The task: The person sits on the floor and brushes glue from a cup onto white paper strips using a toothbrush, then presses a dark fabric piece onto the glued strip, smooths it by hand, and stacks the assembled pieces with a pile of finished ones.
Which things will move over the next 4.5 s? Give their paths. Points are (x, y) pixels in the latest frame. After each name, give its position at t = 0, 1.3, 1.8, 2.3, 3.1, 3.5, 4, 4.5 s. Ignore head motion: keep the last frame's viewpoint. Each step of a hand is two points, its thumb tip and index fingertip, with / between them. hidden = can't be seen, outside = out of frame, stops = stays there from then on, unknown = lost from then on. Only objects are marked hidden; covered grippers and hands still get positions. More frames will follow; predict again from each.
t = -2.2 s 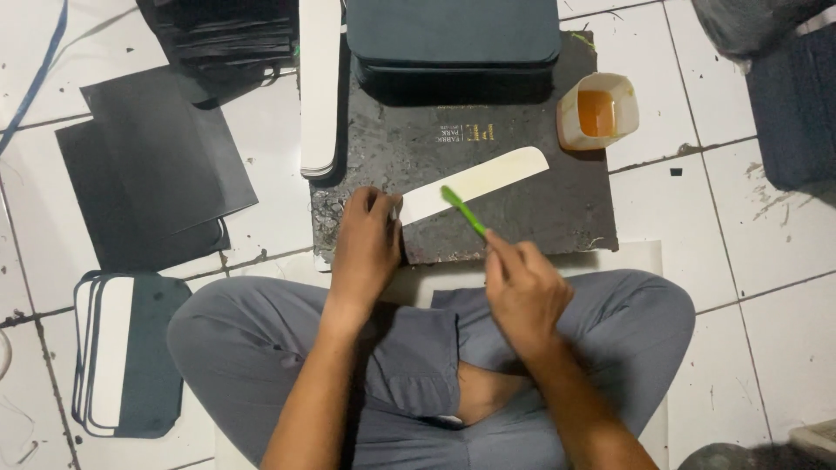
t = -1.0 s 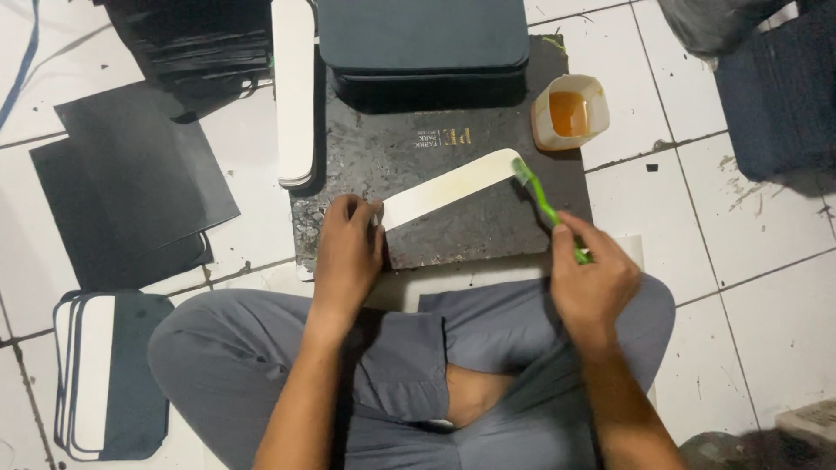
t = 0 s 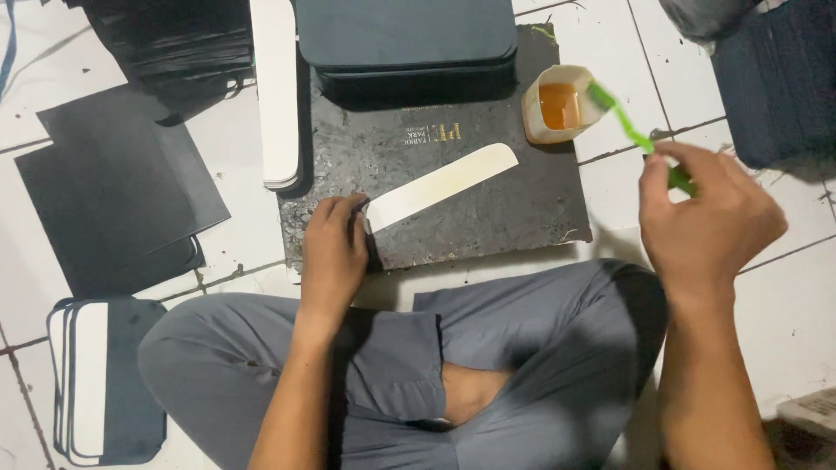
green toothbrush: (640, 138) (459, 217) (460, 219) (456, 215) (409, 248) (434, 228) (448, 216) (438, 220)
left hand: (359, 221)/(362, 200) (350, 225)/(359, 199) (344, 228)/(350, 192) (351, 224)/(350, 193) (342, 228)/(342, 196) (391, 224)/(383, 216) (533, 261)/(526, 252) (401, 235)/(399, 249)
right hand: (668, 156)/(665, 149) (473, 239)/(470, 230) (470, 241)/(467, 235) (469, 235)/(467, 229) (430, 260)/(427, 257) (448, 242)/(448, 238) (452, 238)/(464, 246) (449, 235)/(449, 231)

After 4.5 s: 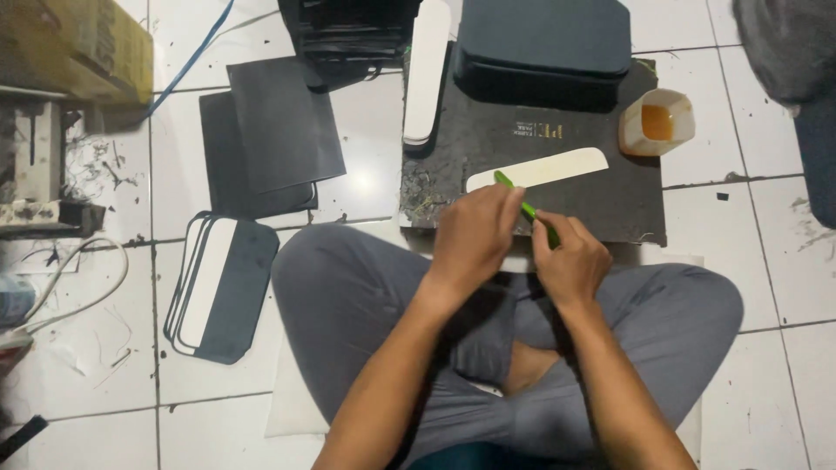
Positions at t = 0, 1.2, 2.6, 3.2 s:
green toothbrush: (529, 209) (540, 201) (500, 213) (498, 220)
left hand: (523, 195)/(508, 214) (382, 350)/(369, 372) (424, 154)/(437, 152) (423, 155)/(437, 154)
right hand: (536, 225)/(538, 220) (552, 223)/(551, 213) (521, 225)/(519, 221) (522, 234)/(519, 230)

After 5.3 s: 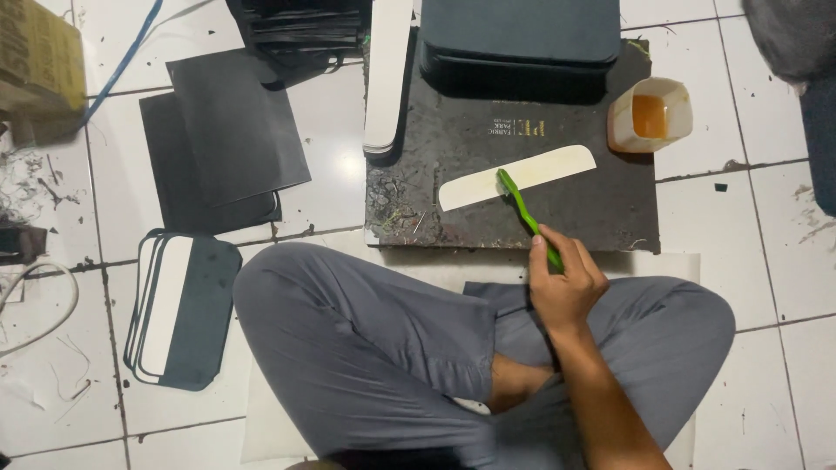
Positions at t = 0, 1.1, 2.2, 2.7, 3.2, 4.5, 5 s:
green toothbrush: (529, 219) (524, 239) (660, 167) (657, 167) (658, 180) stops
right hand: (541, 238)/(541, 229) (539, 258)/(538, 247) (646, 191)/(654, 181) (637, 198)/(662, 186) (576, 194)/(587, 170) (582, 195)/(586, 176) (580, 189)/(581, 175)

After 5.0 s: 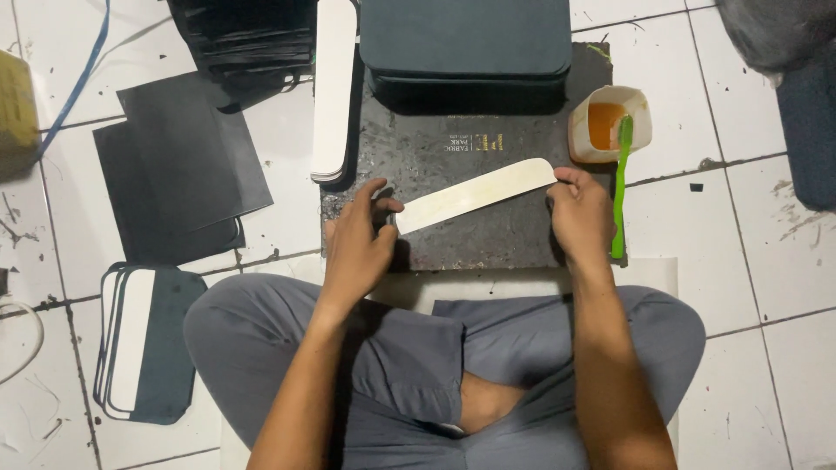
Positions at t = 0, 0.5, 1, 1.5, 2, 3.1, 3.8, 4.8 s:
white paper strip: (475, 193) (472, 191) (477, 173) (473, 174) (475, 172) (476, 173) (479, 174) (297, 2)
left hand: (386, 233)/(385, 182) (385, 234)/(385, 184) (388, 217)/(389, 197) (390, 218)/(392, 200) (384, 218)/(396, 198) (374, 201)/(369, 188) (399, 202)/(388, 183) (266, 128)/(239, 116)
right hand: (554, 191)/(556, 176) (524, 201)/(552, 179) (525, 182)/(562, 169) (541, 196)/(560, 178) (548, 200)/(557, 176) (552, 206)/(562, 180) (551, 205)/(560, 178) (444, 86)/(446, 79)

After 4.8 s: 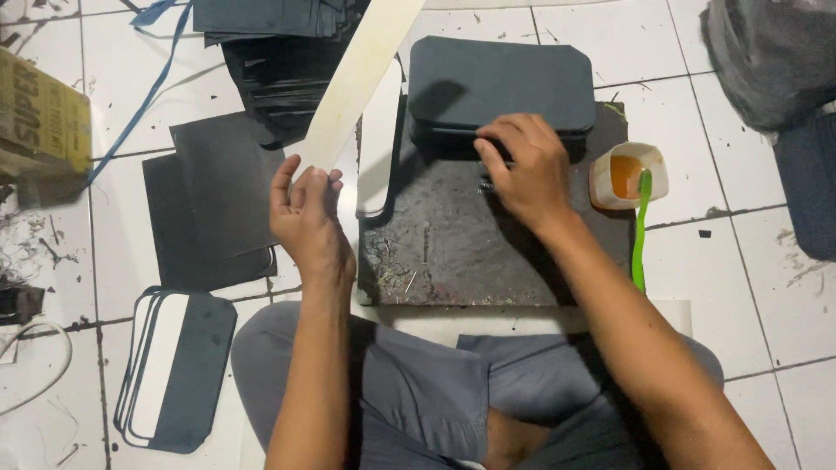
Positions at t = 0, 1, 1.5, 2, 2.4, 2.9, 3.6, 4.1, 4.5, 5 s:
white paper strip: (362, 68) (343, 59) (342, 67) (368, 74) (378, 71) (384, 78) (502, 136) (520, 147) (545, 214) (521, 218)
dark grey rounded fabric piece: (502, 84) (522, 67) (555, 260) (487, 230) (490, 230) (493, 233) stops
left hand: (320, 172)/(294, 159) (314, 170)/(291, 162) (316, 173)/(294, 166) (324, 177)/(301, 167) (325, 178)/(300, 169) (325, 184)/(298, 174) (422, 219)/(393, 203) (477, 254)/(446, 236) (432, 225)/(434, 219) (416, 225)/(420, 220)
right hand: (481, 142)/(483, 136) (491, 98)/(497, 86) (586, 228)/(592, 256) (587, 180)/(556, 169) (568, 239)/(587, 204) (568, 240)/(585, 202) (476, 257)/(481, 249) (484, 248)/(485, 250) (617, 288)/(630, 288) (604, 245)/(611, 245)

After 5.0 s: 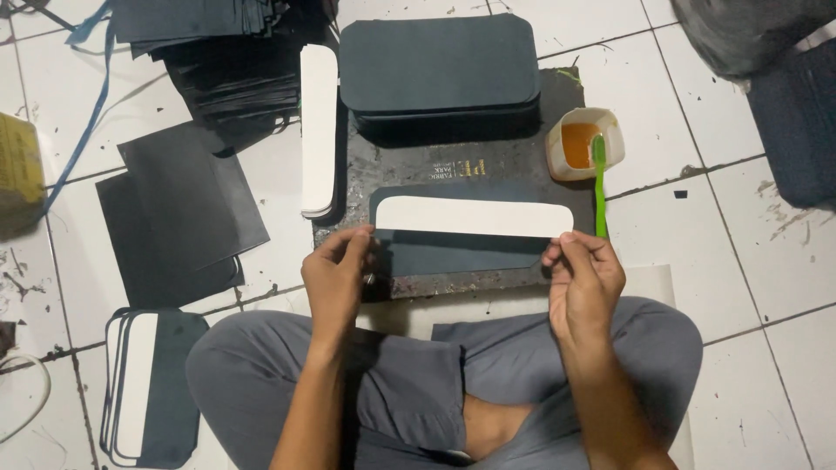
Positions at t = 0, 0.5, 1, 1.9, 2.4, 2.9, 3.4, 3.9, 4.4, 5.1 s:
white paper strip: (474, 217) (465, 221) (459, 206) (454, 208) (454, 208) (454, 207) (454, 204) (453, 208) stops
right hand: (566, 235)/(573, 233) (554, 233)/(555, 231) (545, 213)/(547, 223) (541, 212)/(546, 225) (538, 210)/(544, 223) (539, 215)/(543, 222) (539, 212)/(536, 220) (538, 214)/(543, 225) stops

